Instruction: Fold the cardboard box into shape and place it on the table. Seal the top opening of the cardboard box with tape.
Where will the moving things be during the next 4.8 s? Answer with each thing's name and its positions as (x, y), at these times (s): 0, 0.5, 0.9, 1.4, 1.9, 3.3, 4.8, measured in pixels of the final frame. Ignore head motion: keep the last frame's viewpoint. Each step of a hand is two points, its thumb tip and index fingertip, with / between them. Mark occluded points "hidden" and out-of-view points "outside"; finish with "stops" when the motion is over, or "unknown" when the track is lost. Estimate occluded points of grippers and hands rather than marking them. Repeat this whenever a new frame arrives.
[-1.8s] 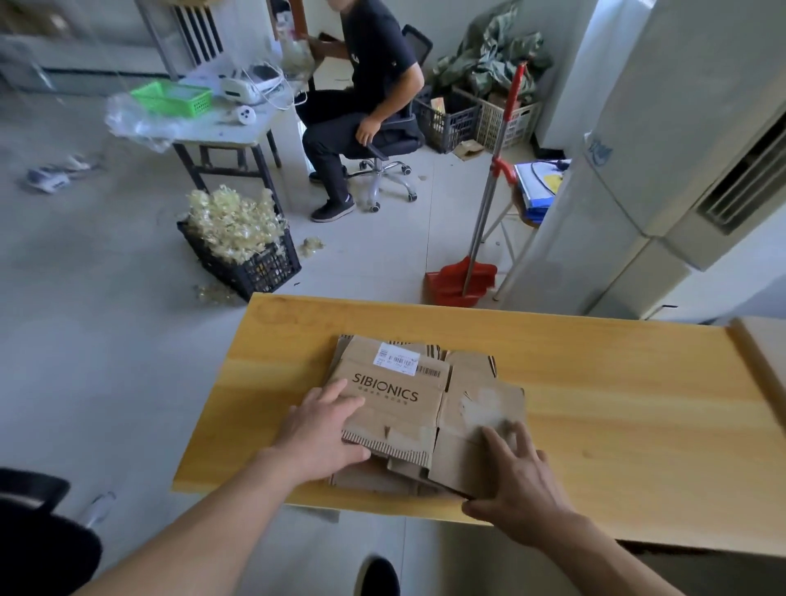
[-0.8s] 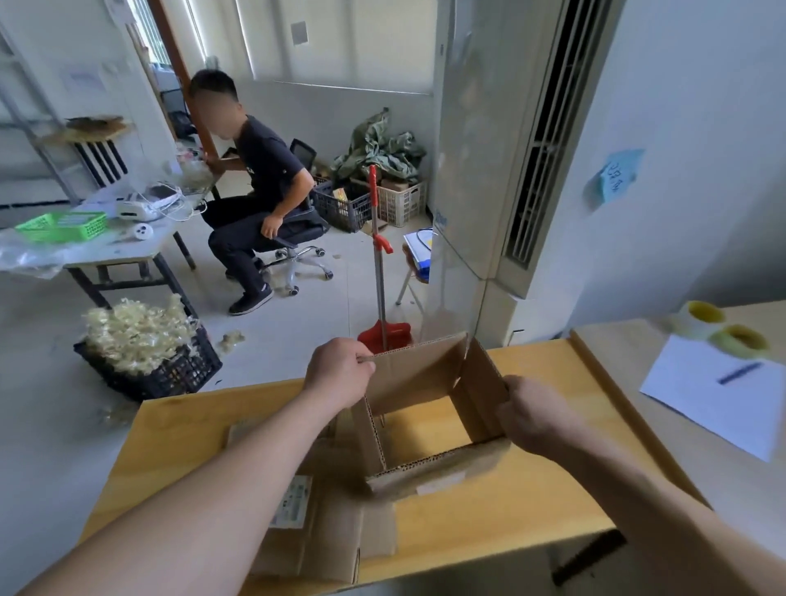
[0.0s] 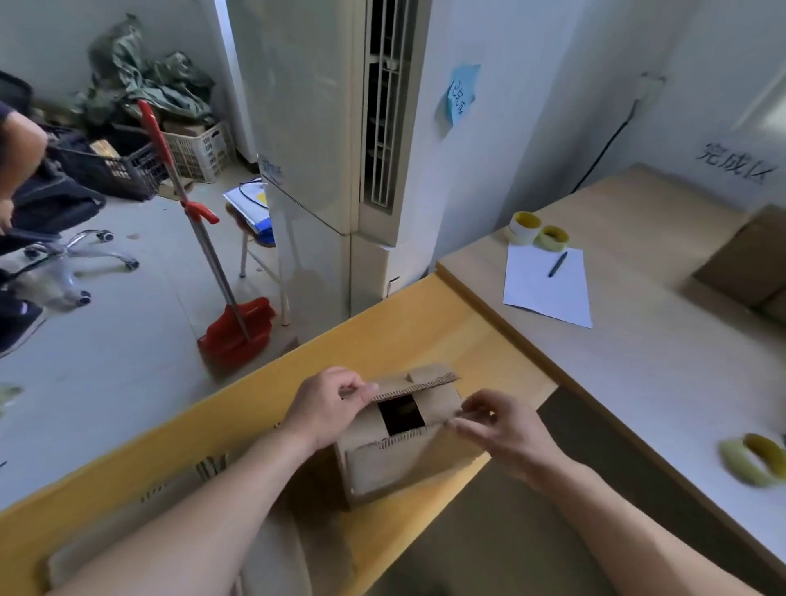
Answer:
small cardboard box with white label: (403, 433) (391, 424) (431, 403) (690, 345) (721, 370) (704, 389) (708, 355)
clear tape roll with yellow core: (754, 460) (754, 460) (754, 460) (754, 460) (754, 460) (754, 472) (689, 383)
left hand: (374, 388)/(365, 401) (383, 428)/(374, 407) (397, 390)/(403, 384) (643, 318)/(658, 315) (691, 334)/(689, 329) (685, 409)/(724, 375) (720, 347)/(730, 346)
right hand: (446, 425)/(461, 418) (436, 400)/(459, 346) (467, 381)/(463, 367) (718, 345)/(714, 345) (754, 375)/(755, 382) outside/(778, 435) (746, 352)/(741, 364)

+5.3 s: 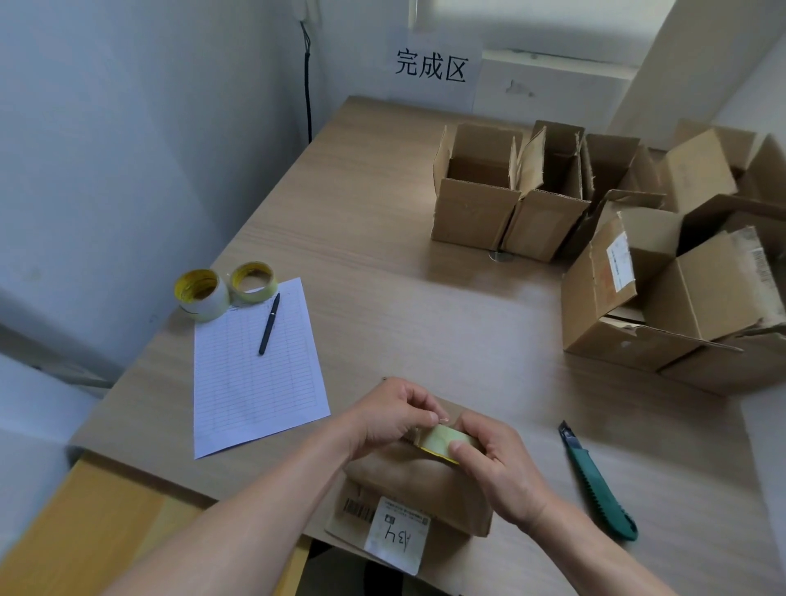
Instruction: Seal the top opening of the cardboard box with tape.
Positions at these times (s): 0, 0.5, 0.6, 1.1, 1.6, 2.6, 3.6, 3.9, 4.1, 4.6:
clear tape roll with yellow core: (446, 444) (443, 444) (441, 442) (462, 444) (459, 450) (458, 447) (441, 439) stops
left hand: (440, 421)/(449, 423) (450, 421)/(446, 430) (448, 416)/(446, 424) (360, 367)/(366, 390) (441, 419)/(452, 422) (438, 422)/(432, 426) (414, 421)/(418, 420) (402, 422)/(414, 409) (413, 419)/(419, 432) (419, 418)/(420, 422)
right hand: (452, 445)/(456, 453) (446, 442)/(444, 449) (444, 442)/(440, 448) (467, 461)/(470, 448) (465, 467)/(462, 449) (468, 462)/(469, 447) (443, 452)/(452, 434) stops

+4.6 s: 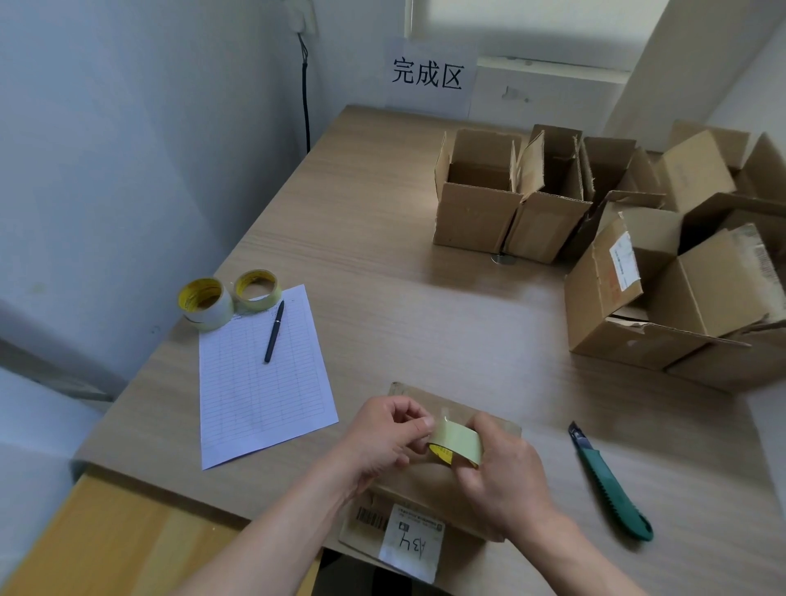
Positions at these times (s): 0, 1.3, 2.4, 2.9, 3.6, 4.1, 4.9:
small cardboard box with white label: (432, 483) (432, 483) (432, 468) (435, 464) (443, 468) (462, 462) (470, 416)
clear tape roll with yellow core: (454, 442) (432, 439) (424, 440) (493, 464) (535, 497) (514, 508) (479, 526)
left hand: (431, 423)/(432, 426) (369, 408)/(362, 430) (383, 402)/(394, 387) (388, 408)/(399, 386) (389, 408)/(400, 385) (450, 397)/(448, 356) (480, 408)/(481, 376)
right hand: (459, 460)/(467, 441) (452, 459)/(462, 450) (434, 464)/(453, 451) (500, 433)/(517, 460) (506, 468)/(548, 480) (505, 493)/(498, 432) (490, 466)/(515, 445)

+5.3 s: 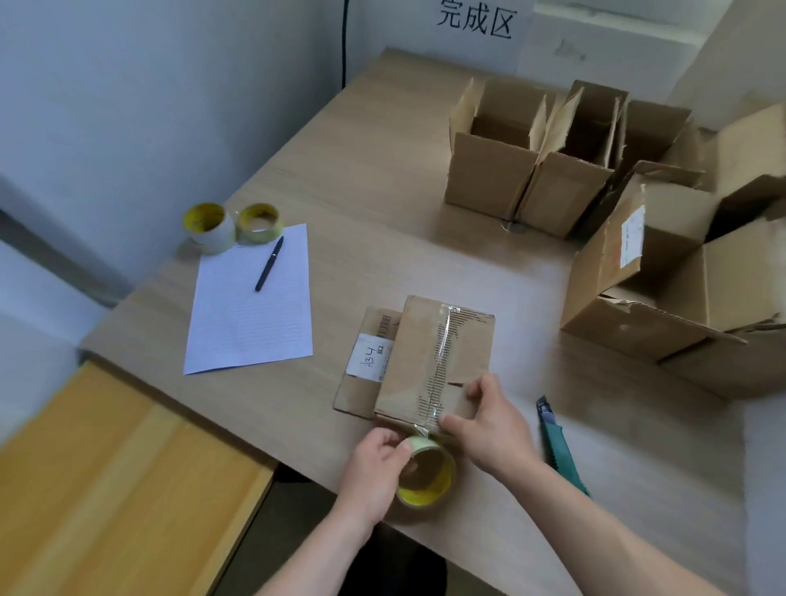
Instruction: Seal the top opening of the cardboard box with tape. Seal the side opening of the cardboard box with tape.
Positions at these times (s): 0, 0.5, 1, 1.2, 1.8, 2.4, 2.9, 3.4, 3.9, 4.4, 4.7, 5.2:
small cardboard box with white label: (427, 369) (427, 371) (427, 375) (427, 375) (427, 375) (427, 375) (425, 374) (422, 356) (425, 350) stops
clear tape roll with yellow core: (424, 472) (404, 500) (411, 507) (413, 506) (411, 508) (413, 506) (414, 504) (401, 528) (403, 460) (418, 511) (445, 506) (443, 475)
green utility knife: (561, 449) (561, 449) (559, 450) (558, 451) (481, 481) (587, 496) (600, 500) stops
left hand: (407, 443)/(407, 439) (427, 458)/(422, 457) (418, 443)/(431, 461) (420, 442)/(432, 463) (419, 445)/(433, 463) (423, 450)/(433, 464) (421, 444)/(431, 460) (416, 470)/(422, 482) (395, 429)/(420, 408) (415, 458)/(434, 426) (405, 444)/(409, 422) (407, 432)/(408, 451)
right hand: (441, 412)/(471, 397) (441, 415)/(469, 396) (494, 421)/(522, 404) (557, 494)/(568, 461) (490, 496)/(478, 465) (588, 521)/(594, 491) (422, 439)/(422, 407) (407, 425)/(428, 395) (421, 426)/(421, 402) (413, 445)/(408, 452) (436, 447)/(431, 464) (421, 477)/(432, 422)

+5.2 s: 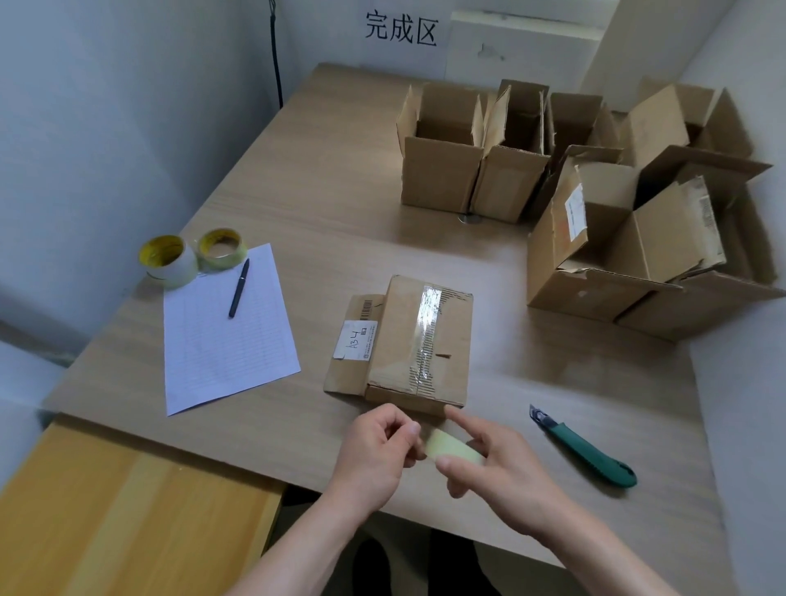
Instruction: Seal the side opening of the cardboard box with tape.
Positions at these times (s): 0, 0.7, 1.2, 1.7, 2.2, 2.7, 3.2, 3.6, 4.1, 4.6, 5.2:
clear tape roll with yellow core: (454, 453) (477, 405) (472, 416) (465, 409) (460, 400) (462, 396) (477, 402) (488, 387) (486, 362) (494, 370) (492, 353)
left hand: (412, 423)/(416, 440) (362, 379)/(361, 397) (356, 376)/(359, 384) (352, 373)/(353, 385) (353, 375)/(338, 366) (421, 399)/(437, 348) (422, 408)/(430, 355) (458, 408)/(439, 370) (480, 390)/(477, 355) (482, 389)/(483, 356) (483, 383)/(480, 370)
right hand: (435, 459)/(435, 407) (453, 393)/(473, 373) (478, 400)/(470, 375) (447, 398)/(454, 369) (441, 398)/(444, 370) (443, 399)/(444, 373) (459, 420)/(452, 386) (480, 406)/(467, 386) (463, 379)/(479, 373) (503, 388)/(498, 389) (485, 396)/(494, 386)

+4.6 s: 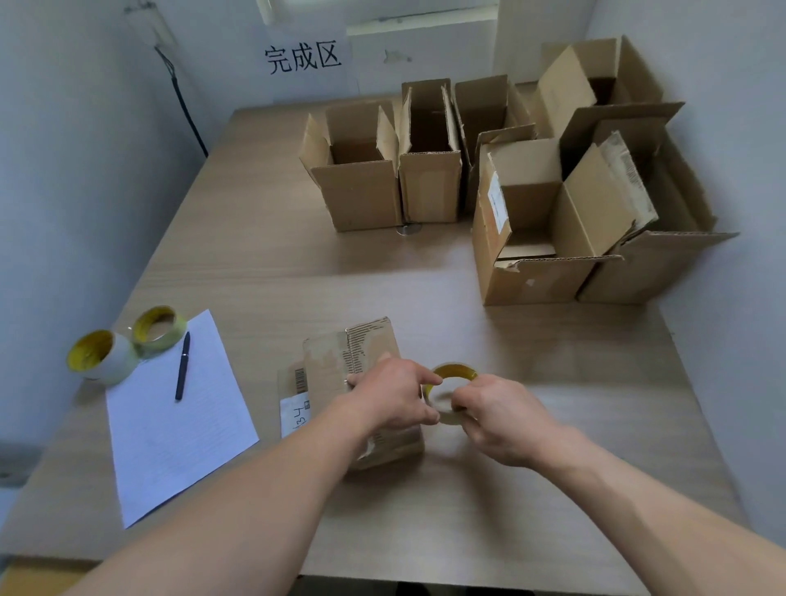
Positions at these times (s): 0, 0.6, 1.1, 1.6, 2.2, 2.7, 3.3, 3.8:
clear tape roll with yellow core: (452, 392) (447, 374) (452, 381) (451, 379) (451, 381) (449, 381) (451, 383) (437, 386)
green utility knife: (585, 454) (585, 454) (585, 454) (487, 485) (450, 453) (457, 457) (509, 472) (509, 472)
left hand: (442, 417)/(441, 377) (443, 408)/(439, 394) (432, 404)/(432, 398) (439, 402)/(434, 395) (441, 399)/(435, 394) (440, 396)/(434, 394) (443, 391)/(438, 387) (421, 395)/(421, 381)
right hand: (463, 411)/(459, 411) (450, 422)/(453, 410) (478, 414)/(475, 374) (485, 500)/(475, 473) (445, 464)/(436, 445) (450, 464)/(441, 450) (480, 434)/(486, 384) (436, 392)/(424, 375)

